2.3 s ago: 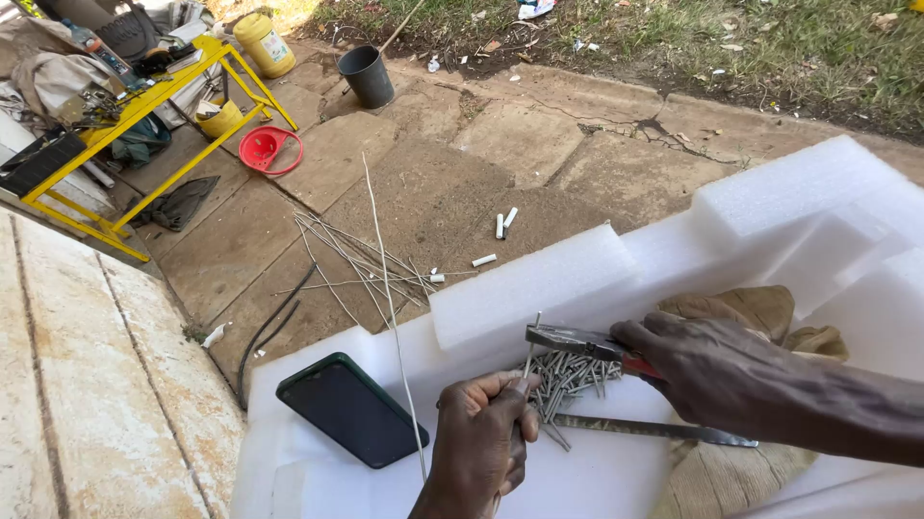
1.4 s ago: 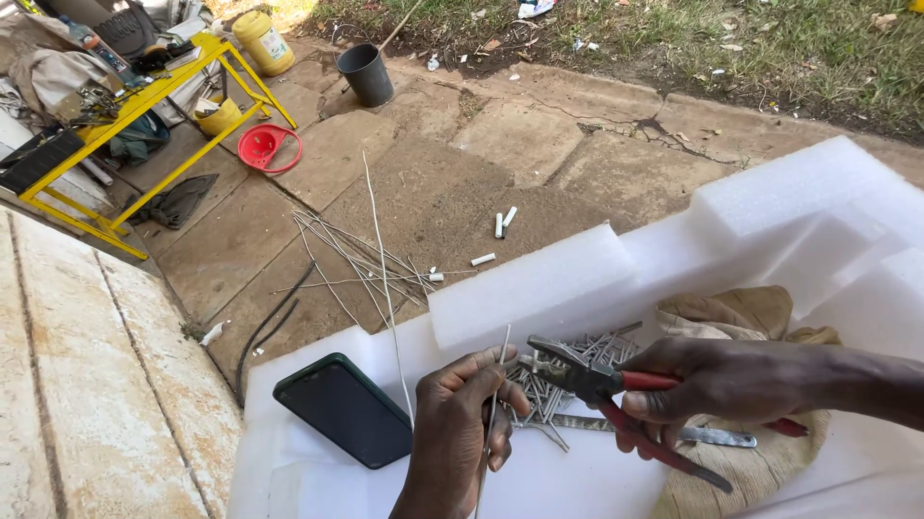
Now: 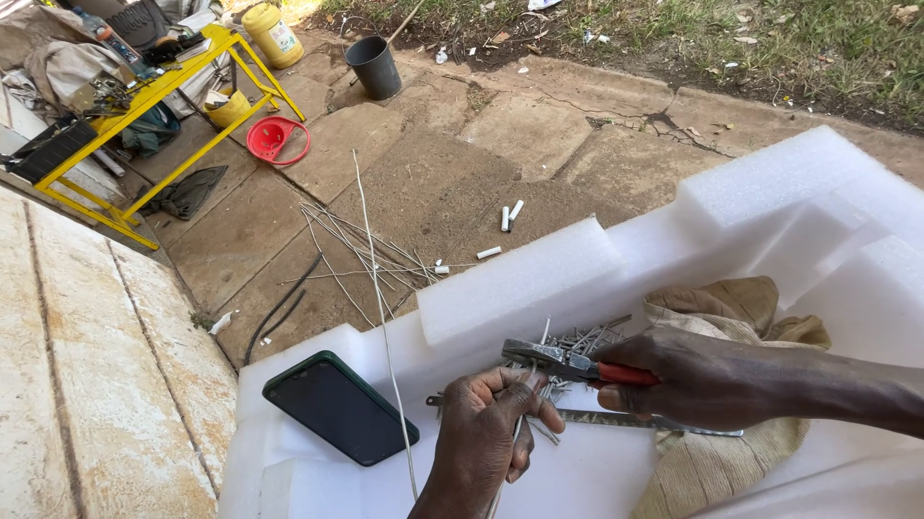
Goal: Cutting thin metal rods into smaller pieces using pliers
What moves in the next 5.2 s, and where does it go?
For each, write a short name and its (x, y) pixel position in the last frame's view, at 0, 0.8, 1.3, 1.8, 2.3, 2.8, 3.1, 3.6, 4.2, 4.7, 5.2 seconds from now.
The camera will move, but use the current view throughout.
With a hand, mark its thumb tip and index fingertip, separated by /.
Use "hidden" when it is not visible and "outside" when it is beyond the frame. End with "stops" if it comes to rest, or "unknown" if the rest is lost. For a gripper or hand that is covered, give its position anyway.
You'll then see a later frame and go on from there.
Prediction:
red-handled pliers: (580, 368) (596, 384) (590, 374) (597, 354) (603, 352) (594, 357) (582, 348) (603, 368) (591, 371) (587, 369) (589, 350)
thin metal rod: (520, 418) (529, 398) (526, 394) (511, 379) (515, 368) (508, 360) (507, 377) (510, 368) (478, 404) (500, 400) (515, 380)
left hand: (538, 369)/(546, 403) (510, 350)/(560, 428) (521, 344)/(540, 396) (510, 367)/(531, 355) (522, 371)/(539, 367) (508, 354)/(529, 343) (514, 365)/(530, 354) (510, 357)/(534, 343) (484, 352)/(513, 350) (514, 363)/(514, 340) (525, 364)/(543, 376)
right hand: (600, 398)/(642, 396) (620, 407)/(642, 406) (593, 396)/(630, 395) (606, 379)/(638, 397) (615, 375)/(645, 401) (616, 382)/(597, 393) (604, 361)/(599, 353) (631, 388)/(596, 411) (606, 393)/(647, 422) (599, 399)/(633, 415) (602, 371)/(613, 394)

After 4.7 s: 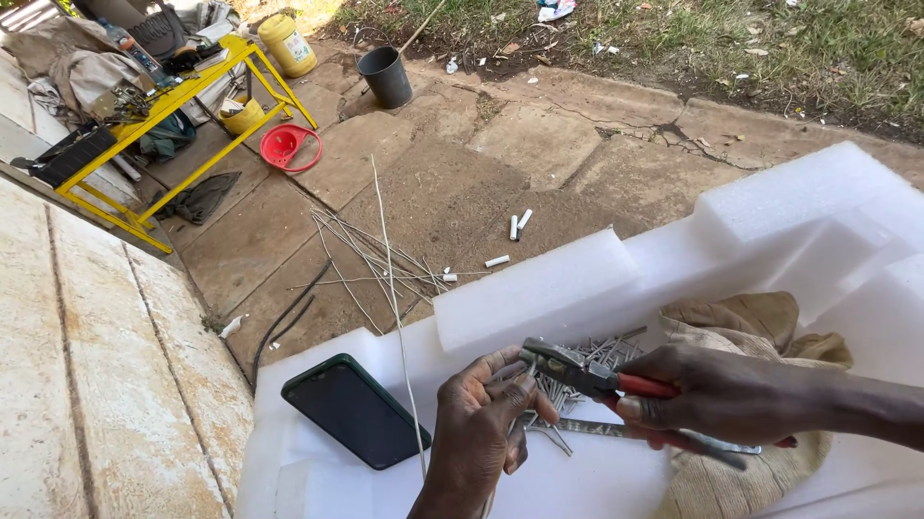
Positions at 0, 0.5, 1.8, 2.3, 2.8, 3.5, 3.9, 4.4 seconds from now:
red-handled pliers: (603, 382) (605, 363) (603, 395) (599, 384) (596, 383) (607, 377) (619, 374) (596, 358)
thin metal rod: (515, 411) (530, 392) (548, 406) (547, 406) (553, 395) (529, 379) (531, 373) (528, 396)
left hand: (530, 375)/(529, 351) (541, 376)/(559, 388) (530, 361)/(571, 402) (549, 421)/(563, 418) (533, 403)/(557, 429) (529, 380)/(532, 429) (526, 375)/(530, 415) (528, 382)/(552, 390)
right hand: (615, 413)/(650, 429) (619, 384)/(630, 408) (620, 418)/(646, 421) (619, 410)/(657, 415) (618, 411)/(636, 413) (609, 401)/(638, 430) (650, 398)/(610, 407) (630, 376)/(621, 363)

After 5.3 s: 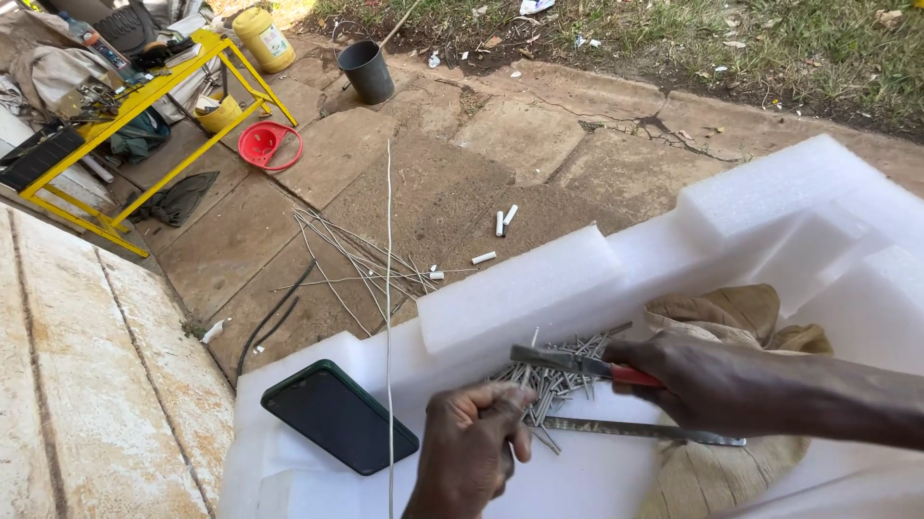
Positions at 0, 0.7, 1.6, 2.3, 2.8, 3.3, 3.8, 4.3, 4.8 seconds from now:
red-handled pliers: (592, 369) (590, 394) (587, 393) (580, 371) (579, 377) (588, 397) (577, 372) (589, 350) (590, 356)
thin metal rod: (521, 389) (512, 382) (492, 412) (522, 406) (530, 398) (532, 436) (519, 418) (510, 379) (509, 376)
left hand: (524, 390)/(547, 396) (507, 381)/(534, 400) (497, 385)/(501, 356) (534, 382)/(539, 418) (540, 386)/(542, 428) (523, 363)/(563, 409) (526, 351)/(544, 390) (511, 377)/(519, 416) (511, 374)/(511, 431)
right hand: (621, 384)/(630, 388) (605, 434)/(606, 455) (596, 415)/(599, 444) (589, 402)/(631, 410) (605, 405)/(630, 404) (596, 424)/(640, 423) (585, 394)/(603, 396) (606, 378)/(648, 378) (608, 389)/(642, 396)

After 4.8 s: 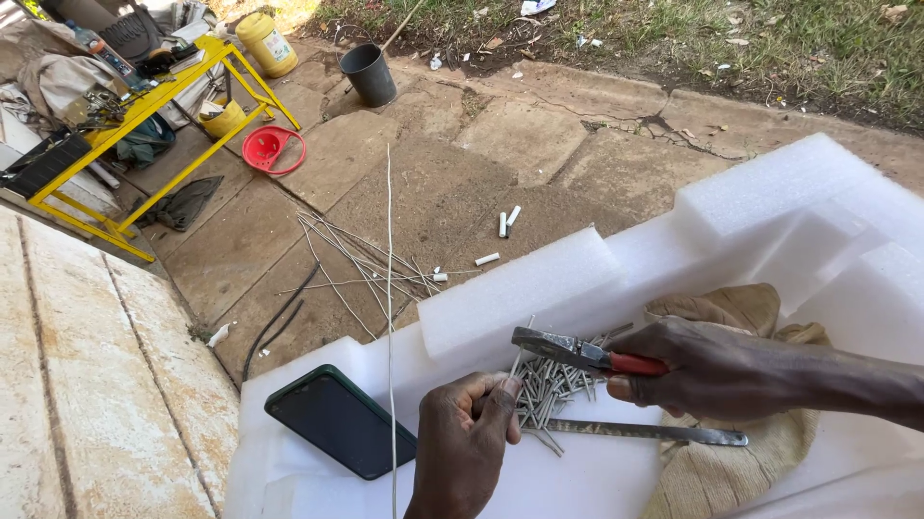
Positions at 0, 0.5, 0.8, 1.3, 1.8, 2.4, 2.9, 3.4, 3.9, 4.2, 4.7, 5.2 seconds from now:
red-handled pliers: (592, 358) (581, 363) (580, 361) (587, 348) (595, 386) (592, 340) (578, 377) (577, 379) (580, 384) (586, 380) (590, 396) (583, 364)
thin metal rod: (511, 378) (511, 375) (513, 381) (496, 365) (498, 414) (514, 387) (530, 406) (526, 406) (530, 406) (530, 409) (535, 406) (535, 378)
left hand: (512, 376)/(513, 433) (514, 379)/(532, 388) (510, 385)/(533, 392) (496, 362)/(518, 371) (508, 380)/(506, 350) (525, 375)/(533, 403) (539, 386)/(546, 419) (533, 383)/(543, 412) (534, 385)/(539, 413) (518, 356)/(545, 402) (515, 362)/(560, 395) (537, 370)/(554, 420)
right hand: (609, 390)/(644, 397) (599, 384)/(605, 393) (612, 372)/(585, 361) (598, 386)/(618, 397) (602, 408)/(635, 426) (608, 371)/(625, 386) (601, 409)/(618, 410) (593, 410)/(618, 414) (599, 412)/(589, 407) (597, 400)/(555, 376) (609, 421)/(628, 420) (602, 393)/(641, 390)

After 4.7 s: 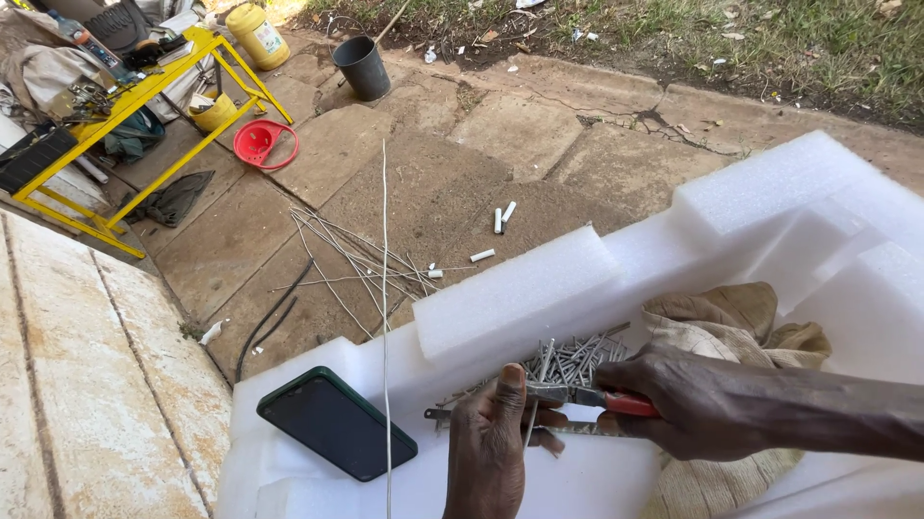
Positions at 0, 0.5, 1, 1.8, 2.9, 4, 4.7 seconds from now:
red-handled pliers: (589, 398) (581, 366) (591, 349) (582, 343) (585, 374) (604, 340) (557, 390)
thin metal rod: (534, 408) (533, 380) (512, 369) (518, 376) (515, 377) (476, 383) (500, 411)
left hand: (514, 364)/(558, 397) (536, 372)/(553, 423) (508, 380)/(519, 423) (516, 383)/(538, 372) (519, 386)/(540, 397) (477, 365)/(498, 361) (510, 387)/(517, 388)
right hand: (608, 423)/(627, 421) (601, 394)/(640, 391) (612, 380)/(656, 378) (643, 359)/(625, 357) (615, 415)/(629, 420) (598, 366)/(621, 394) (566, 422)/(555, 423)

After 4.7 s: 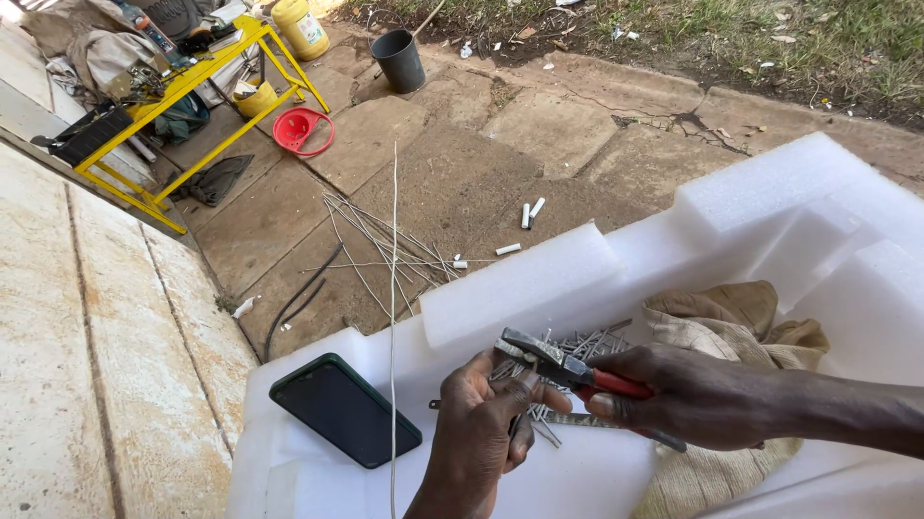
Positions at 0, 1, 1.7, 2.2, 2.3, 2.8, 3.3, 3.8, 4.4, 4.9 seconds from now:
red-handled pliers: (580, 375) (581, 369) (580, 380) (590, 379) (592, 381) (597, 385) (591, 363) (601, 347) (602, 358) (605, 372)
thin metal rod: (524, 389) (540, 366) (542, 373) (540, 381) (542, 377) (548, 384) (535, 366) stops
left hand: (536, 367)/(542, 369) (540, 372)/(501, 311) (538, 396)/(516, 328) (527, 342)/(545, 384) (529, 343)/(549, 379) (540, 349)/(561, 378) (525, 369)/(543, 382) (538, 368)/(545, 391) (531, 356)/(548, 392) (530, 357)/(553, 390)
right hand: (588, 405)/(576, 407) (599, 397)/(585, 393) (597, 411)/(572, 404) (603, 408)/(596, 398) (608, 429)/(592, 394) (638, 411)/(640, 414) (612, 390)/(637, 391) (625, 373)/(640, 376) (619, 390)/(672, 387) (615, 394)/(641, 409)

